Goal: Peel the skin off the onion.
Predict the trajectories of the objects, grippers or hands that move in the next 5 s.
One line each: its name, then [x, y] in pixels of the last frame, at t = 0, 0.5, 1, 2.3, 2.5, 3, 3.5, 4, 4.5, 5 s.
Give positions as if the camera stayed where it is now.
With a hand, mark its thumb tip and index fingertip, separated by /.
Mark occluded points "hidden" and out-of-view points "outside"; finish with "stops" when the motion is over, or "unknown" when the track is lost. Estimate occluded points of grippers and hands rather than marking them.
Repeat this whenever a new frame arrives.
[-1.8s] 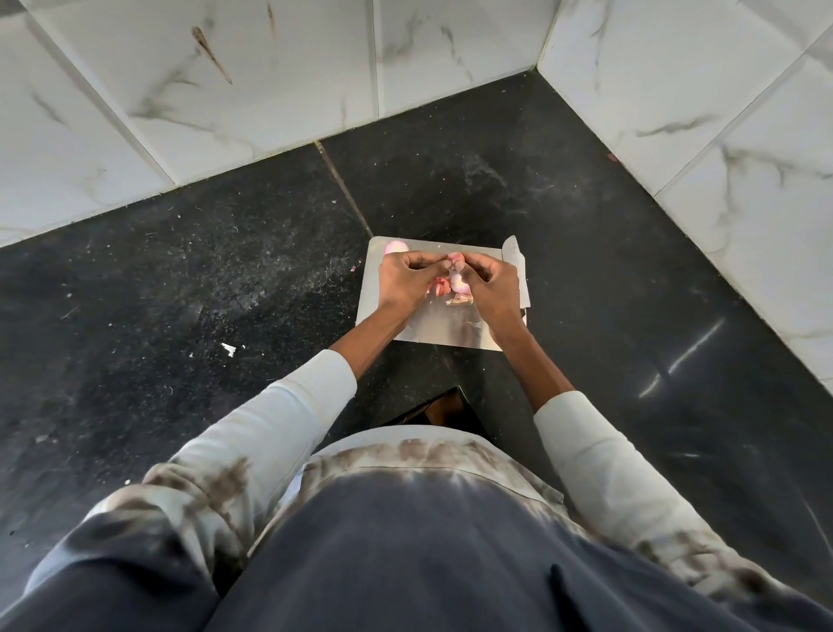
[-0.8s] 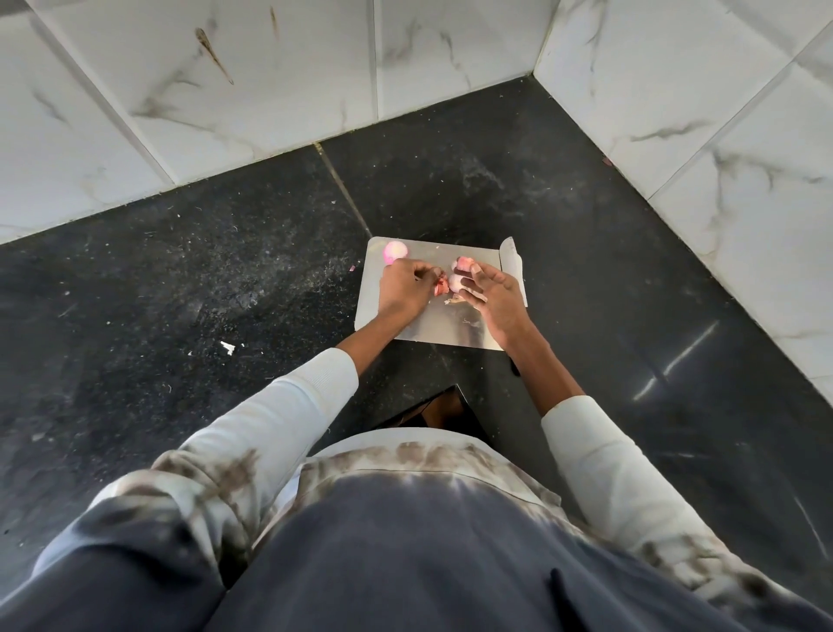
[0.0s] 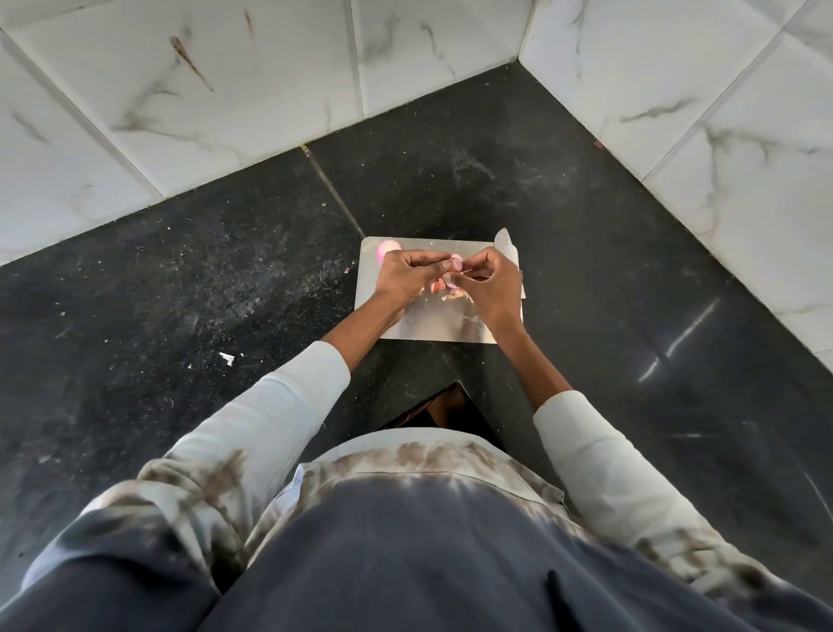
small pink onion: [456, 263] [453, 263] [454, 264] [454, 260] [455, 258] [454, 263] [460, 273] [451, 271] [444, 268] [438, 266]
left hand: [452, 267]/[447, 262] [440, 262]/[439, 257] [452, 268]/[449, 263] [445, 259]/[439, 258] [442, 258]/[439, 257] [437, 257]/[436, 249] [440, 271]/[444, 279] [450, 273]/[451, 267] [443, 271]/[440, 262] [439, 272]/[433, 263]
right hand: [449, 273]/[464, 268] [449, 266]/[458, 260] [446, 266]/[457, 271] [452, 266]/[455, 255] [454, 266]/[457, 254] [453, 269]/[459, 257] [457, 280]/[463, 266] [455, 277]/[458, 263] [449, 272]/[454, 261] [444, 266]/[442, 278]

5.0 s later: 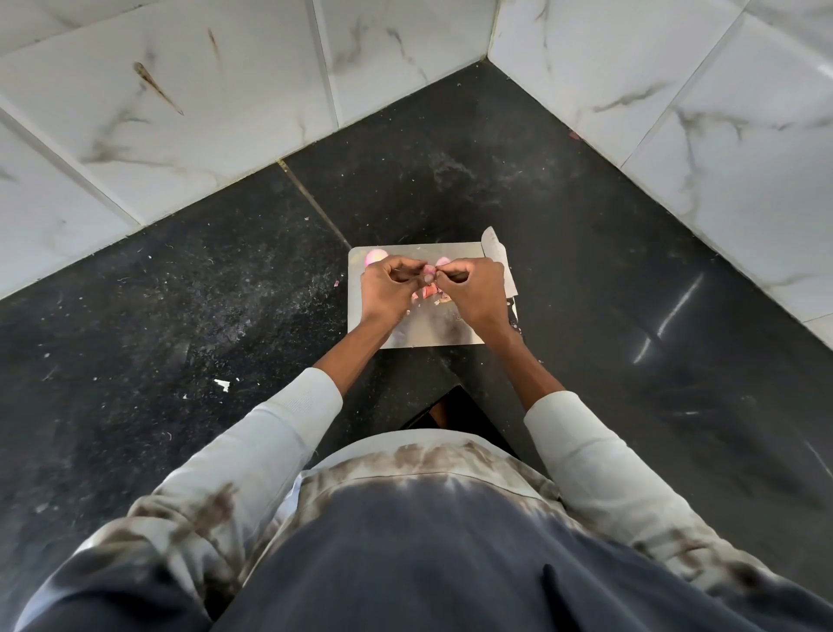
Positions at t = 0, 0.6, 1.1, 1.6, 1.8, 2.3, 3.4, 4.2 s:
small pink onion: [428, 272] [426, 266] [423, 262] [423, 260] stops
left hand: [430, 278]/[423, 269] [426, 273]/[418, 266] [424, 267]/[418, 258] [424, 264]/[417, 255] [421, 265]/[414, 254] [423, 263]/[417, 252] [422, 261]/[413, 254] [415, 265]/[412, 258]
right hand: [435, 272]/[434, 284] [442, 265]/[441, 264] [432, 262]/[435, 264] [437, 259]/[438, 258] stops

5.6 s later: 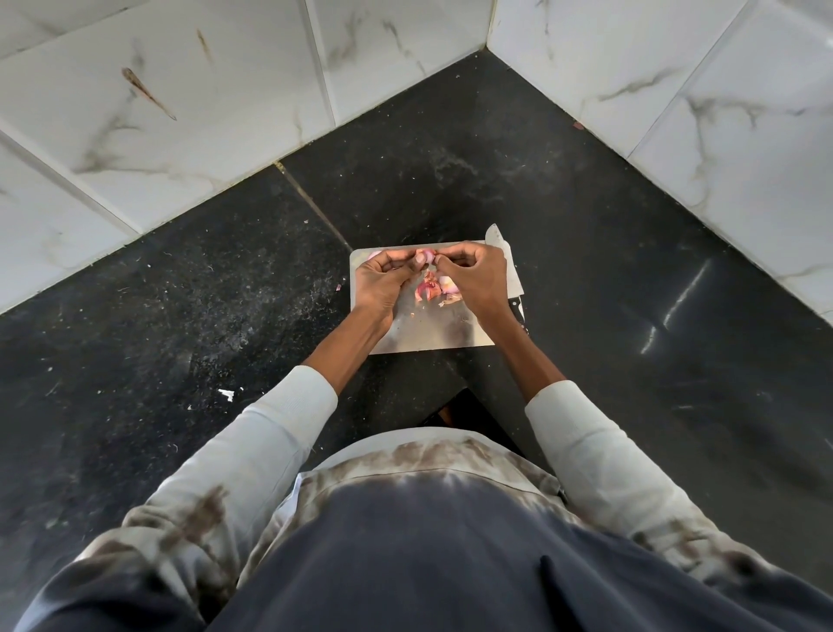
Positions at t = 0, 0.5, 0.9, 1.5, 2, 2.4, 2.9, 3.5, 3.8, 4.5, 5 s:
small pink onion: [424, 257] [421, 254] [422, 255] [421, 251] [421, 252] [423, 254] [424, 253] [415, 250] [411, 254] [399, 263] [393, 259]
left hand: [420, 265]/[416, 258] [416, 263]/[414, 254] [421, 261]/[415, 255] [422, 256]/[412, 252] [418, 256]/[413, 250] [420, 258]/[414, 253] [420, 258]/[415, 250] [404, 254]/[412, 254] [397, 257]/[413, 254] [388, 267]/[406, 268] [386, 258]/[413, 265]
right hand: [438, 256]/[441, 252] [430, 257]/[437, 256] [431, 255]/[436, 259] [433, 253]/[436, 252] [435, 253]/[438, 252] [430, 250]/[432, 249] [435, 251]/[438, 249] [437, 251]/[438, 250] [442, 258]/[442, 259] [440, 272]/[442, 272] [442, 269]/[444, 269]

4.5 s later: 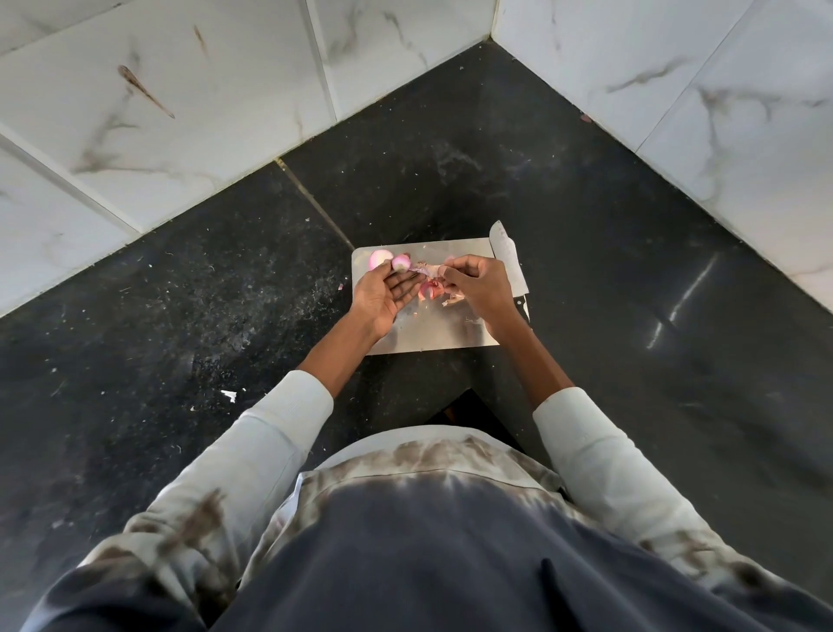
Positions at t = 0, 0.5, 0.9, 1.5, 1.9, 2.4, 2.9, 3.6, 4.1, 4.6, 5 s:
small pink onion: [401, 262] [395, 258] [394, 256] [417, 261] [420, 265] [422, 263] [421, 265] [420, 256] [417, 244] stops
left hand: [389, 266]/[408, 266] [388, 257]/[415, 264] [380, 261]/[408, 260] [411, 268]/[415, 257] [415, 276]/[421, 263] [425, 272]/[419, 259] [418, 274]/[421, 264] [415, 268]/[418, 253] [412, 258]/[412, 243] [409, 250]/[416, 246] [406, 244]/[420, 244]
right hand: [443, 271]/[445, 271] [444, 268]/[447, 268] [451, 275]/[454, 275] [445, 273]/[457, 270] [431, 261]/[433, 262] [424, 261]/[435, 262] [426, 267]/[431, 268] [426, 260]/[433, 258] [430, 247]/[433, 248] [425, 249]/[428, 255] [428, 258]/[435, 264]

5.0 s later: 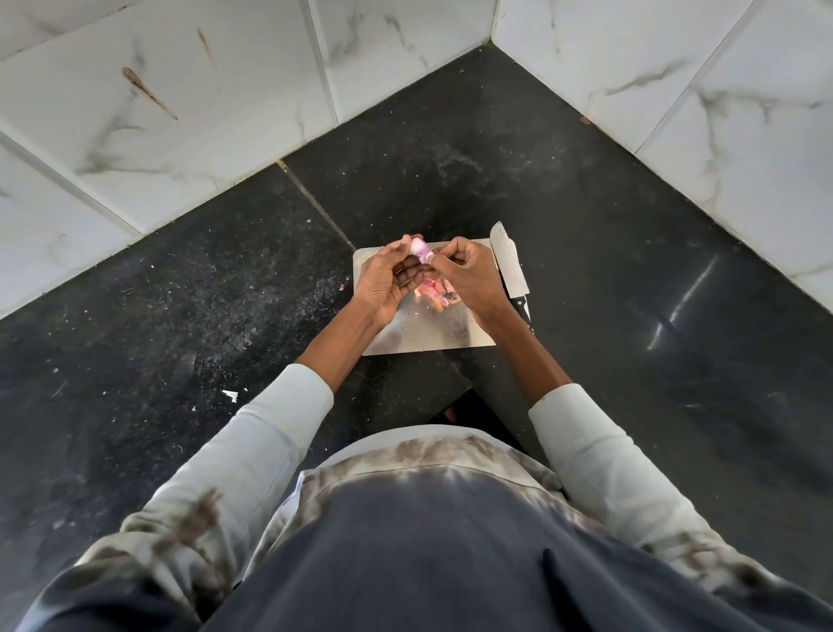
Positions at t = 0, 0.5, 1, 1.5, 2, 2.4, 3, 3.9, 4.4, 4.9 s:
small pink onion: [418, 246] [425, 252] [425, 249] [424, 250] [424, 252] [410, 251] [385, 296] [375, 300] [375, 300] hidden
large pink onion: [379, 258] [379, 258] [379, 258] [379, 258] [379, 258] [379, 258] [379, 258] [376, 260] [401, 252] [422, 258]
left hand: [408, 245]/[421, 245] [418, 248]/[429, 252] [416, 247]/[428, 253] [418, 253]/[425, 250] [423, 260]/[428, 255] [395, 255]/[415, 257] [390, 298]/[384, 285] [371, 297]/[365, 282] [389, 250]/[395, 253] [414, 270]/[429, 264]
right hand: [429, 258]/[436, 264] [433, 257]/[439, 252] [440, 249]/[440, 254] [431, 250]/[439, 251] [431, 255]/[439, 250] [441, 260]/[442, 255] [455, 276]/[457, 274] [374, 276]/[377, 249] [399, 273]/[404, 242] [416, 274]/[422, 240]

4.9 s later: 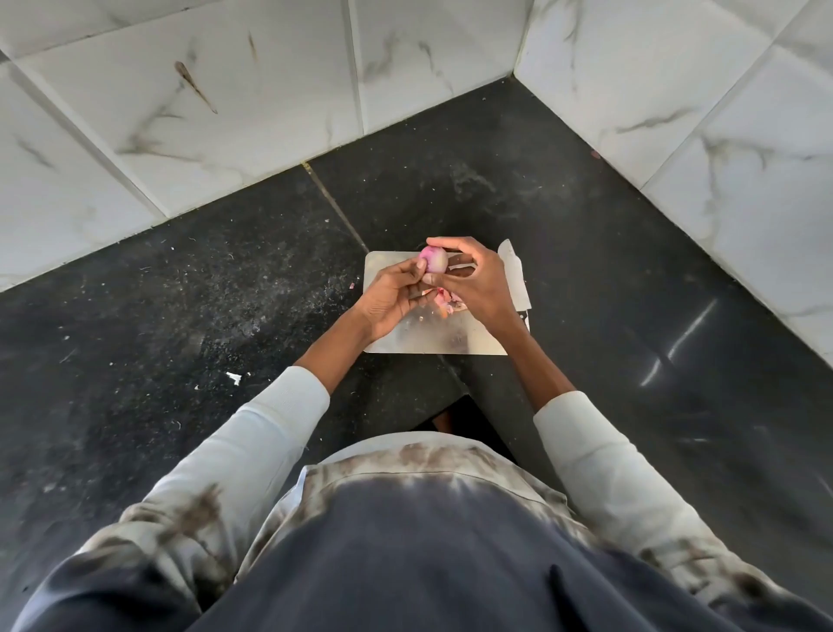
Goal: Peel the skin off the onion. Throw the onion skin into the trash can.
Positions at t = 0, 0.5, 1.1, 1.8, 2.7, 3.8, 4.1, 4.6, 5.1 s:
large pink onion: [433, 259] [443, 277] [447, 278] [439, 272] [406, 262] [395, 271] stops
pile of onion skins: [448, 301] [448, 301] [448, 301] [448, 301] [448, 301] [448, 301] [458, 287] [452, 282] [446, 298]
left hand: [424, 273]/[437, 268] [429, 281]/[444, 277] [433, 278]/[438, 266] [424, 273]/[441, 273] [390, 310]/[380, 286] [434, 296]/[427, 268] [441, 301]/[435, 274] [438, 290]/[446, 294] [445, 307]/[449, 300]
right hand: [425, 275]/[434, 244] [456, 266]/[455, 259] [466, 269]/[458, 262] [463, 260]/[456, 258] [399, 272]/[400, 250] [476, 304]/[485, 276] [462, 323]/[479, 289] [437, 302]/[448, 271] [451, 304]/[458, 306]

